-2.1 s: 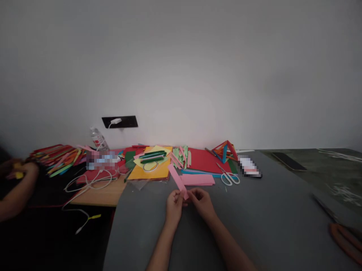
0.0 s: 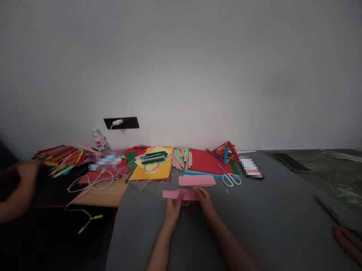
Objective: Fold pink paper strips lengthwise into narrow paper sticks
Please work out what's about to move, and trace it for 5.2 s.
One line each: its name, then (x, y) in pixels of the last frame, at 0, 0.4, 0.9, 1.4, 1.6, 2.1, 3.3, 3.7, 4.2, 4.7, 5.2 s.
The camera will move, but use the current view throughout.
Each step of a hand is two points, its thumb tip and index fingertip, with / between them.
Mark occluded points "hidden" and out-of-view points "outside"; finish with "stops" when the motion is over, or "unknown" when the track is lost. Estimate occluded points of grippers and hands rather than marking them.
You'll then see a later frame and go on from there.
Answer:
pink paper strip: (181, 195) (184, 191) (188, 189) (192, 189) (194, 191) (194, 190) (193, 190) (194, 191) (192, 188) (197, 187) (197, 187)
left hand: (185, 192)/(185, 191) (177, 189)/(181, 188) (173, 189)/(177, 186) (178, 190)/(182, 189) (180, 191)/(184, 189) (185, 194)/(187, 189) (184, 191)/(186, 193) (185, 192)/(187, 192) (181, 192)/(184, 191) (182, 193)/(186, 192) (186, 193)/(189, 193)
right hand: (193, 190)/(193, 196) (195, 188)/(194, 194) (204, 184)/(204, 186) (186, 197)/(182, 195) (187, 194)/(186, 195) (189, 193)/(189, 195) (190, 193)/(189, 195) (190, 193)/(189, 194) (183, 199)/(185, 206) (191, 190)/(192, 195) (191, 190)/(192, 197)

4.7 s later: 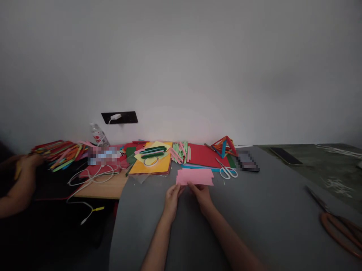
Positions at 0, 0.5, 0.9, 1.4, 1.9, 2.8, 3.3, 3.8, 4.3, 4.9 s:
pink paper strip: (195, 180) (194, 180) (193, 179) (189, 182) stops
left hand: (180, 185)/(184, 185) (184, 186)/(187, 186) (183, 184)/(186, 183) (186, 187)/(187, 184) stops
right hand: (189, 182)/(190, 187) (189, 183)/(190, 189) (194, 180)/(194, 182) (192, 181)/(192, 183) (192, 181)/(192, 183) (191, 182)/(191, 187) (193, 181)/(191, 185) (196, 179)/(194, 182) (199, 177)/(197, 180) (202, 177)/(202, 177)

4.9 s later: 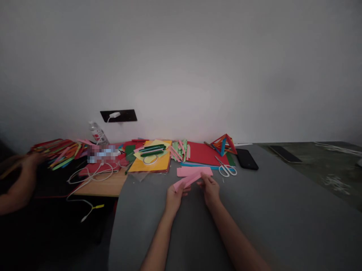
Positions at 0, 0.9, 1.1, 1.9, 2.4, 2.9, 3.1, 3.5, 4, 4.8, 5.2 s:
pink paper strip: (188, 181) (191, 179) (191, 186) (190, 193) (189, 198) (189, 201) (189, 203) (187, 207) (187, 193) (186, 188) (184, 188)
right hand: (201, 175)/(202, 175) (197, 176)/(195, 180) (194, 179)/(192, 180) (189, 183)/(189, 185) (189, 184)/(189, 188) stops

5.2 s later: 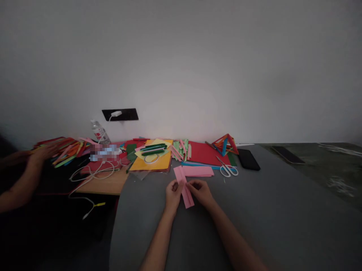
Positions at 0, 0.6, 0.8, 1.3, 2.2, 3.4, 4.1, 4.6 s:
pink paper strip: (184, 187) (181, 186) (181, 186) (178, 184) (184, 181) (194, 180) (197, 183) (198, 184)
left hand: (184, 182)/(184, 182) (182, 181)/(182, 181) (182, 181)/(182, 182) (181, 180)/(181, 184) (177, 180)/(176, 177) (182, 182)/(187, 180) stops
right hand: (187, 184)/(187, 188) (187, 185)/(186, 189) (187, 185)/(185, 189) (185, 188)/(184, 191) (195, 177)/(194, 179) (186, 186)/(184, 186) (187, 184)/(188, 186) (187, 184)/(187, 185)

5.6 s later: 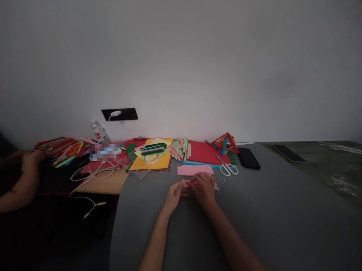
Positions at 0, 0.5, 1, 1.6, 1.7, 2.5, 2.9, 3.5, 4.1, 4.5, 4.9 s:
pink paper strip: (199, 184) (195, 178) (195, 172) (193, 171) (192, 169) (190, 169) (191, 170) (191, 171) (190, 174) (188, 176) (188, 178)

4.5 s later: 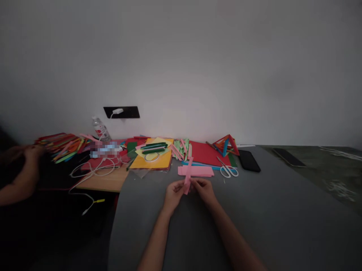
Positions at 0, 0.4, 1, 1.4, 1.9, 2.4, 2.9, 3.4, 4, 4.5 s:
pink paper strip: (188, 176) (188, 178) (188, 181) (190, 184) (188, 182) (190, 184) (192, 186) (192, 187) (190, 184) (188, 182)
left hand: (188, 185)/(189, 180) (189, 186)/(189, 182) (189, 187)/(188, 180) (191, 189)/(190, 182) (189, 187)/(187, 180) (191, 189)/(190, 181) (192, 192)/(192, 182) (193, 191)/(192, 184) (190, 189)/(189, 182) (187, 185)/(189, 182)
right hand: (192, 180)/(190, 185) (191, 181)/(190, 187) (190, 181)/(188, 184) (193, 179)/(193, 183) (193, 179)/(189, 181) (191, 181)/(191, 183) (196, 177)/(193, 179) (198, 176)/(195, 178) (194, 178)/(190, 176) (192, 179)/(189, 178)

